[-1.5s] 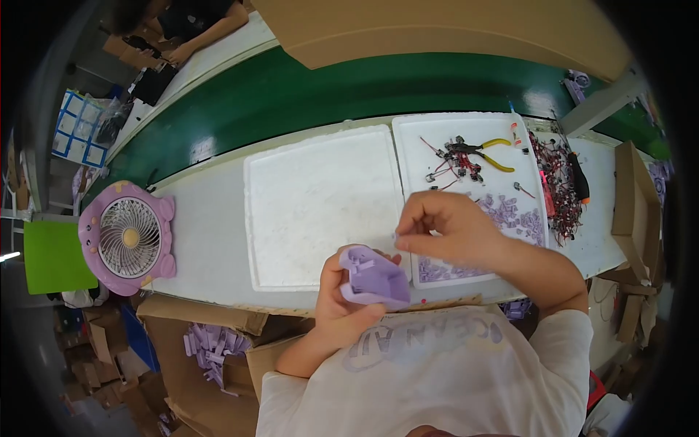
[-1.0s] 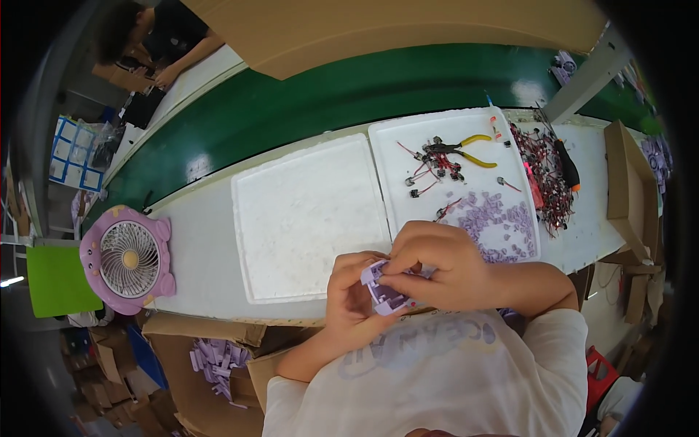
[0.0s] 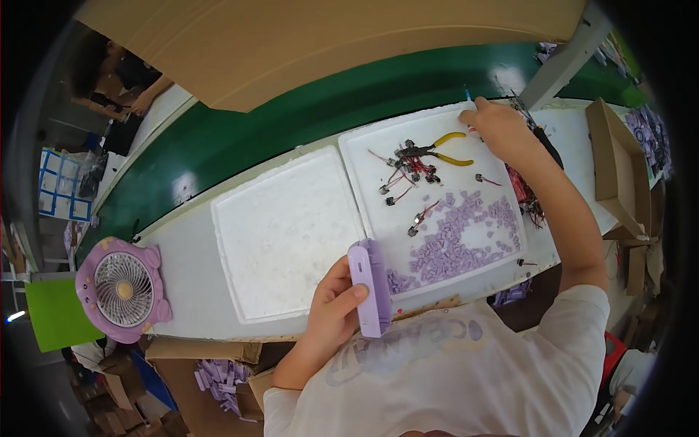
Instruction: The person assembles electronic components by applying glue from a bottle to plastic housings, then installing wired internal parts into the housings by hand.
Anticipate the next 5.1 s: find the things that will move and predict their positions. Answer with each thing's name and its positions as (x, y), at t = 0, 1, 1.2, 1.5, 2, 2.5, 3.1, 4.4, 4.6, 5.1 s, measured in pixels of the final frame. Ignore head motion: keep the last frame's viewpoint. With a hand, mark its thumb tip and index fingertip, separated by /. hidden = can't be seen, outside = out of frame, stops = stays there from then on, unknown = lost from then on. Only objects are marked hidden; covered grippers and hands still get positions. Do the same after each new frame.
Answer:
purple plastic fan housing: (370, 288) (371, 295) (371, 295) (370, 292) (331, 288) (333, 290) (364, 274) (368, 301) (368, 282) (350, 253)
white glue bottle with blue tip: (474, 115) (434, 255) (433, 256) (453, 232) (445, 120) (432, 127) stops
left hand: (364, 285)/(368, 252) (363, 298)/(371, 253) (363, 298)/(371, 252) (360, 292)/(367, 251) (298, 279)/(324, 248) (330, 315)/(333, 251) (363, 289)/(384, 245) (403, 310)/(375, 256) (396, 298)/(372, 254) (354, 272)/(345, 239)
right hand: (486, 126)/(473, 120) (399, 271)/(396, 256) (397, 271)/(395, 258) (413, 238)/(411, 223) (458, 149)/(440, 137) (439, 200)/(434, 195) (413, 247)/(412, 240) (395, 268)/(400, 259) (401, 262)/(408, 249) (453, 126)/(439, 117)

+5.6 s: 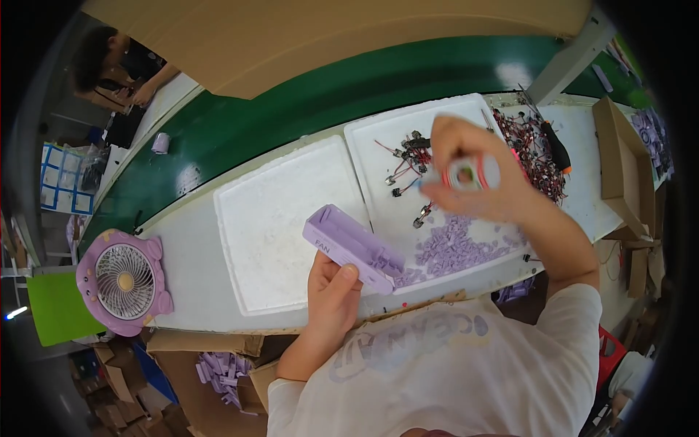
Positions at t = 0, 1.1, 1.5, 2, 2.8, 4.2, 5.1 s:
purple plastic fan housing: (353, 249) (351, 258) (351, 256) (343, 266) (359, 264) (379, 258) (378, 249)
white glue bottle with blue tip: (465, 175) (447, 249) (449, 244) (465, 105) (475, 114) stops
small component with red and black wires: (386, 265) (383, 273) (384, 271) (374, 285) (388, 241) (376, 228) hidden
left hand: (347, 268)/(347, 234) (348, 275)/(348, 242) (349, 272)/(349, 241) (344, 292)/(335, 238) (351, 301)/(343, 247) (352, 259)/(375, 243) (359, 249)/(370, 235)
right hand: (431, 191)/(448, 175) (403, 281)/(399, 264) (404, 276)/(402, 262) (465, 111)/(455, 98) (414, 232)/(409, 225) (395, 233)/(398, 230) (392, 229)/(387, 223)

